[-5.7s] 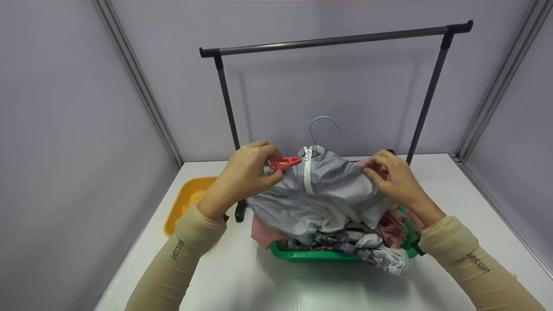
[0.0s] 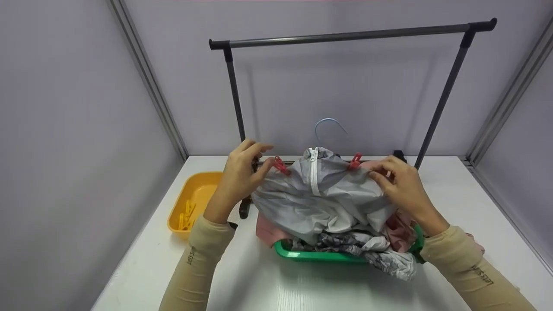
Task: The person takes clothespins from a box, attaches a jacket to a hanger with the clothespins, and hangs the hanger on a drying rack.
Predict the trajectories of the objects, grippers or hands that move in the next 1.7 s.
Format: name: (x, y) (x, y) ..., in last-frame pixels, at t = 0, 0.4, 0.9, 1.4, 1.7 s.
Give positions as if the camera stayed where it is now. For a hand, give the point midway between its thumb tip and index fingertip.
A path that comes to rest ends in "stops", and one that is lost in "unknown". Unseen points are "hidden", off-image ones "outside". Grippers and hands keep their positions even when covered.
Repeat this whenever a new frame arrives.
left hand: (272, 154) (263, 162) (268, 170) (268, 177) (265, 181)

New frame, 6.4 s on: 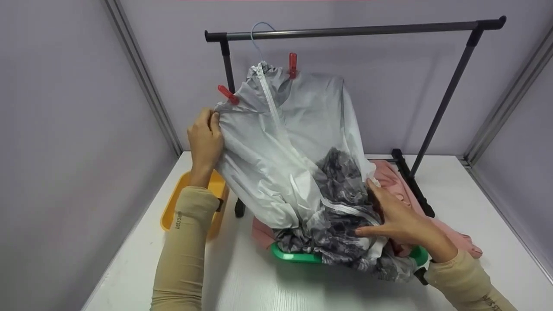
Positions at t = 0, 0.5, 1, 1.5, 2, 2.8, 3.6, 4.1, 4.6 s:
left hand: (217, 115) (218, 115) (214, 122) (228, 158) (248, 185) (251, 194) (248, 175) (237, 168) (235, 164)
right hand: (362, 204) (364, 204) (355, 213) (358, 214) (353, 218) (357, 226) (363, 206) (367, 205) (370, 203)

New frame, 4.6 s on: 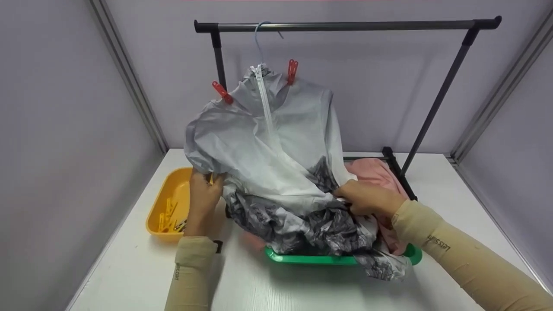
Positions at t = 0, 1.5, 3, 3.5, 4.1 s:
left hand: (221, 163) (249, 197) (236, 203) (250, 203) (259, 210)
right hand: (348, 207) (347, 207) (348, 206) (351, 182) (338, 150)

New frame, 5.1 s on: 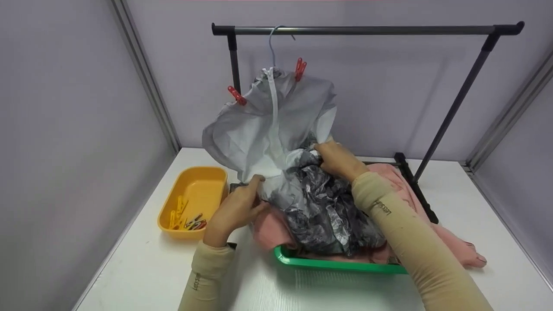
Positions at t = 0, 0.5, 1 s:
right hand: (320, 158) (316, 169) (319, 166)

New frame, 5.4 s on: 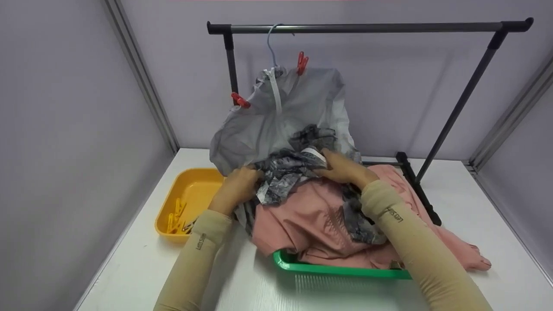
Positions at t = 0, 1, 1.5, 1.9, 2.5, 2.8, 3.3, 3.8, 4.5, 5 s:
left hand: (259, 183) (270, 188) (254, 184) (247, 192) (247, 198) (247, 199) (248, 198) (248, 199) (254, 189) (288, 168)
right hand: (314, 164) (349, 203) (354, 204) (353, 205) (351, 188) (353, 150) (345, 137) (327, 157) (308, 165) (325, 177)

